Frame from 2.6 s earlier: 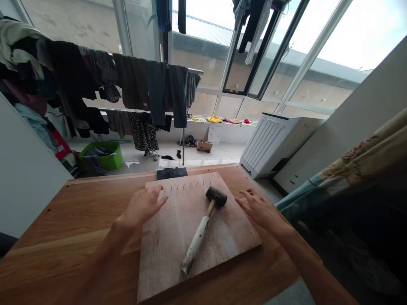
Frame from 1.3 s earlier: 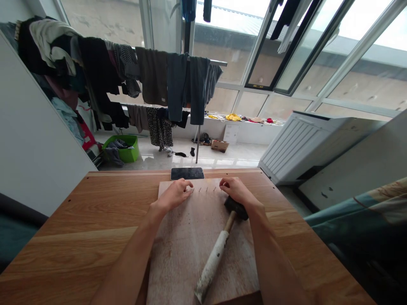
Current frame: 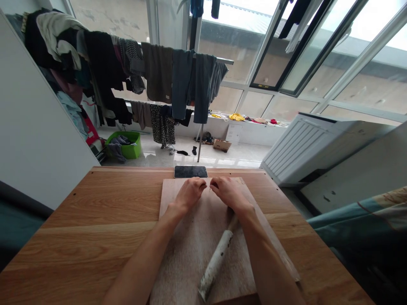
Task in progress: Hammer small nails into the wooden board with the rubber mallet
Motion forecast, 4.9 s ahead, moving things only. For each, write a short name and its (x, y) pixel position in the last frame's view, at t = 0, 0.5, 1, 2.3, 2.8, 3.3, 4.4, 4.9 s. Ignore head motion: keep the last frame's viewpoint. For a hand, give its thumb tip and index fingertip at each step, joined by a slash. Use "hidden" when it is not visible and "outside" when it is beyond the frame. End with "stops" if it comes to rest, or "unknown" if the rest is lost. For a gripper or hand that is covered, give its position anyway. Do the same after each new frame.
rubber mallet with white handle: (226, 238) (226, 238) (226, 238) (226, 238) (226, 238) (226, 238) (216, 246) (244, 247)
square wooden board: (209, 236) (209, 236) (209, 236) (186, 242) (107, 252) (126, 246) (200, 236) (200, 236)
left hand: (206, 186)/(207, 188) (206, 196)/(206, 200) (203, 195)/(201, 202) (133, 288)/(145, 273) outside/(21, 276) unknown
right hand: (212, 186)/(210, 189) (211, 192)/(209, 196) (202, 198)/(203, 200) unknown

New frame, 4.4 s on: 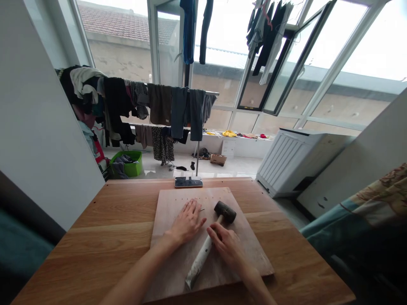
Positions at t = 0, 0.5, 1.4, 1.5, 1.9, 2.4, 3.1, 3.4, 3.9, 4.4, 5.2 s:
rubber mallet with white handle: (211, 238) (234, 237) (238, 230) (238, 231) (238, 229) (239, 232) (238, 219) (237, 218) (239, 216) (236, 217) (240, 219)
small metal nail: hidden hidden (202, 201) (205, 206) (200, 205) (218, 191) (222, 196) stops
left hand: (205, 218)/(202, 204) (205, 215)/(206, 210) (199, 206)/(201, 205) (200, 205)/(201, 203) (194, 206)/(199, 203) (215, 195)/(217, 192) (219, 199)/(225, 195) (221, 197)/(224, 192) stops
right hand: (209, 227)/(207, 232) (229, 226)/(233, 215) (230, 219)/(230, 213) (230, 219)/(230, 213) (230, 219)/(229, 215) (232, 217)/(231, 216) (231, 203)/(230, 200) (231, 204)/(229, 205) (232, 201)/(230, 205) (229, 203)/(228, 206) (231, 204)/(231, 207)

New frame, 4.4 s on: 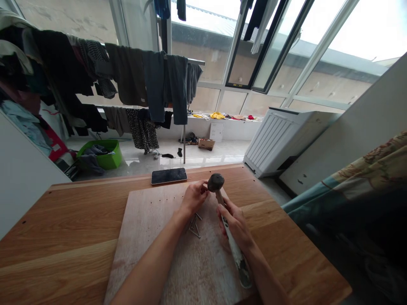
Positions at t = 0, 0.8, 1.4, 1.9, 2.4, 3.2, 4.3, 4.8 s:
rubber mallet with white handle: (227, 222) (231, 223) (233, 222) (235, 223) (236, 223) (235, 223) (223, 221) (233, 235)
left hand: (207, 193)/(212, 184) (208, 192)/(211, 187) (205, 191)/(208, 186) (190, 216)/(193, 218) (193, 195)/(196, 195) (199, 192)/(202, 194) (199, 193)/(201, 195) (198, 191)/(199, 188)
right hand: (218, 204)/(216, 206) (221, 205)/(220, 206) (222, 209)/(224, 202) (226, 209)/(222, 202) (223, 207)/(222, 202) (222, 204)/(223, 205) (210, 200)/(211, 204) (222, 217)/(223, 214)

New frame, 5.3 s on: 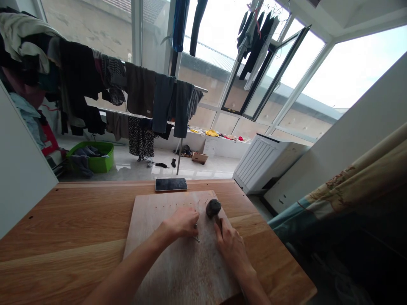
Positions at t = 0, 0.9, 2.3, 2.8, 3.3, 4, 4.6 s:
rubber mallet with white handle: (226, 242) (226, 243) (220, 244) (220, 245) (219, 245) (205, 230) (221, 243)
left hand: (194, 231)/(192, 229) (192, 202)/(196, 201) (184, 233)/(185, 228) (184, 201)/(187, 199) (185, 205)/(187, 205) (182, 205)/(189, 194) (193, 234)/(192, 233)
right hand: (222, 235)/(216, 224) (219, 233)/(217, 223) (212, 229)/(211, 229) (211, 234)/(211, 227) (211, 230)/(210, 231) (195, 214)/(195, 217) (212, 228)/(210, 227)

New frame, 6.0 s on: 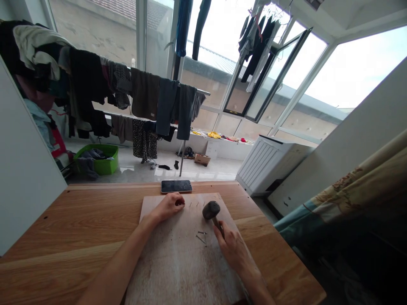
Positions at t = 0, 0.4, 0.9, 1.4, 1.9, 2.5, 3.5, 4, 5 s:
rubber mallet with white handle: (226, 242) (208, 228) (217, 235) (226, 244) (226, 245) (227, 245) (207, 231) (202, 230) (222, 244)
small metal nail: hidden hidden hidden hidden (201, 232) (177, 205) stops
small metal nail: hidden hidden hidden hidden hidden (196, 236) (196, 236) (191, 229) (181, 216)
right hand: (216, 226)/(214, 227) (197, 211)/(197, 213) (206, 219)/(205, 220) (217, 229)/(214, 230) (217, 229)/(215, 230) (217, 229)/(215, 229) (195, 214)/(194, 216) (190, 215)/(190, 217) (212, 229)/(210, 231)

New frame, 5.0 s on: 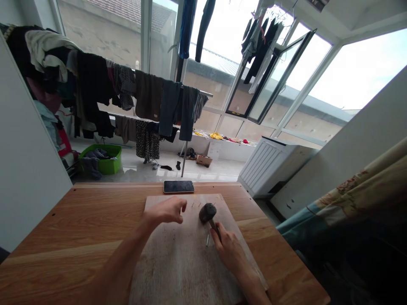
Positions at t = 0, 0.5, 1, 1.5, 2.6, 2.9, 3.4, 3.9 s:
rubber mallet with white handle: (223, 245) (223, 245) (223, 245) (223, 245) (223, 245) (223, 245) (205, 230) (200, 230)
small metal nail: (182, 216) (173, 206) stops
left hand: (178, 221)/(182, 217) (170, 208)/(172, 209) (171, 207)/(173, 209) (170, 207)/(173, 209) (168, 207)/(171, 209) (171, 209)/(174, 208) stops
right hand: (213, 230)/(211, 231) (214, 229)/(211, 231) (214, 230)/(211, 232) (214, 230)/(212, 230) (214, 230)/(212, 230) (213, 229)/(211, 231) (192, 214)/(192, 217) (187, 214)/(188, 215)

